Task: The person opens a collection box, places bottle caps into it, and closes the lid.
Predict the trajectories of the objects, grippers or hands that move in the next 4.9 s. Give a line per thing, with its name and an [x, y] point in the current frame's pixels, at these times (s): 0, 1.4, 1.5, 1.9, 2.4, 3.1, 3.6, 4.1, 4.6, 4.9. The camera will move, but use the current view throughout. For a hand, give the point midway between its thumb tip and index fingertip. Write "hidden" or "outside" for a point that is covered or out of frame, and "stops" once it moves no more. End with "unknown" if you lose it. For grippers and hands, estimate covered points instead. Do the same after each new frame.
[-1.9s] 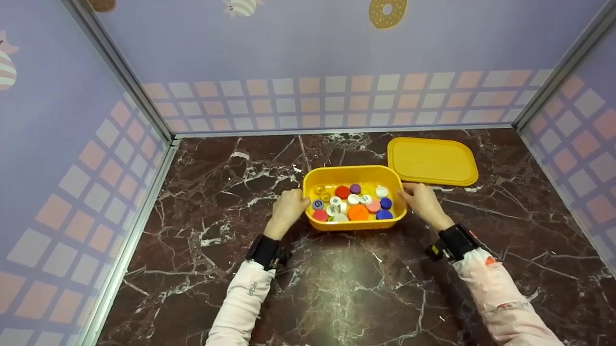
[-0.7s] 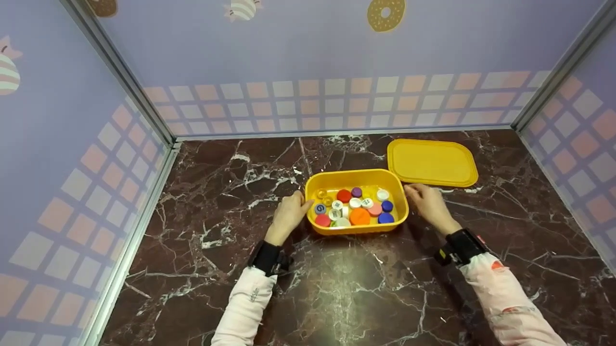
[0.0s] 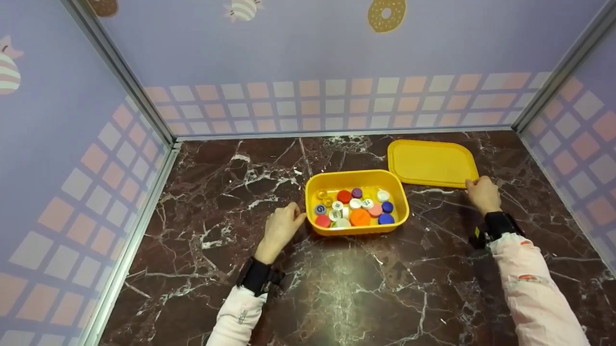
yellow plastic lid: [432, 163] hidden hidden [440, 165] [443, 150] [385, 146] [365, 156] [348, 156] [339, 155] [334, 154]
left hand: [298, 211] [294, 217] [293, 216] [293, 213] [294, 214] [294, 213] [293, 195] [372, 172] [391, 169] [389, 167]

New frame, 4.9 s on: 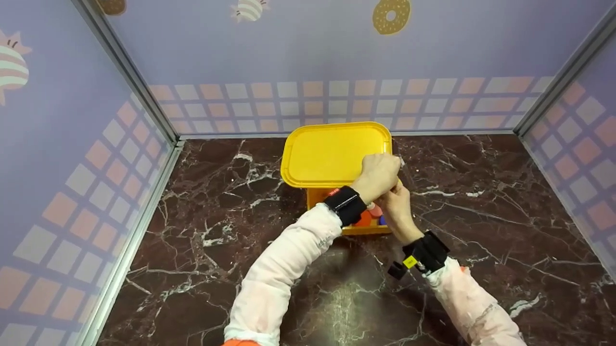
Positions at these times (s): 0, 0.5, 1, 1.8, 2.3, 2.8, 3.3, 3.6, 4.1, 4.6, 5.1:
yellow plastic lid: [337, 155] [343, 139] [351, 104] [336, 152] [346, 168] [352, 173] [355, 173] [362, 174] [363, 190] [359, 192] [359, 194]
left hand: [391, 169] [383, 150] [352, 131] [298, 163] [297, 175] [301, 181] [300, 184] [299, 183] [290, 186] [293, 190] [293, 190]
right hand: [374, 176] [367, 170] [374, 171] [394, 164] [392, 164] [390, 165] [394, 162] [400, 163] [399, 171] stops

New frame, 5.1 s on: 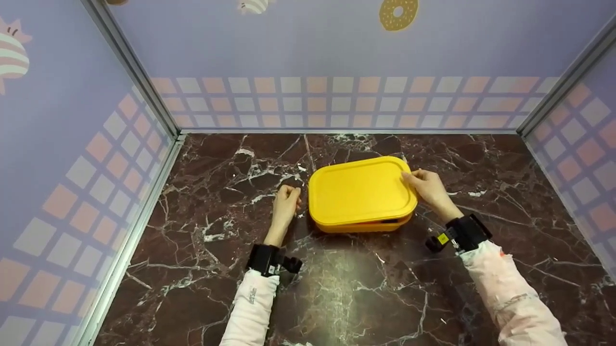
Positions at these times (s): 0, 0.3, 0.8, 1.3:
left hand: [295, 187] [296, 188] [297, 185] [309, 185]
right hand: [400, 173] [403, 180] [404, 186] [401, 182]

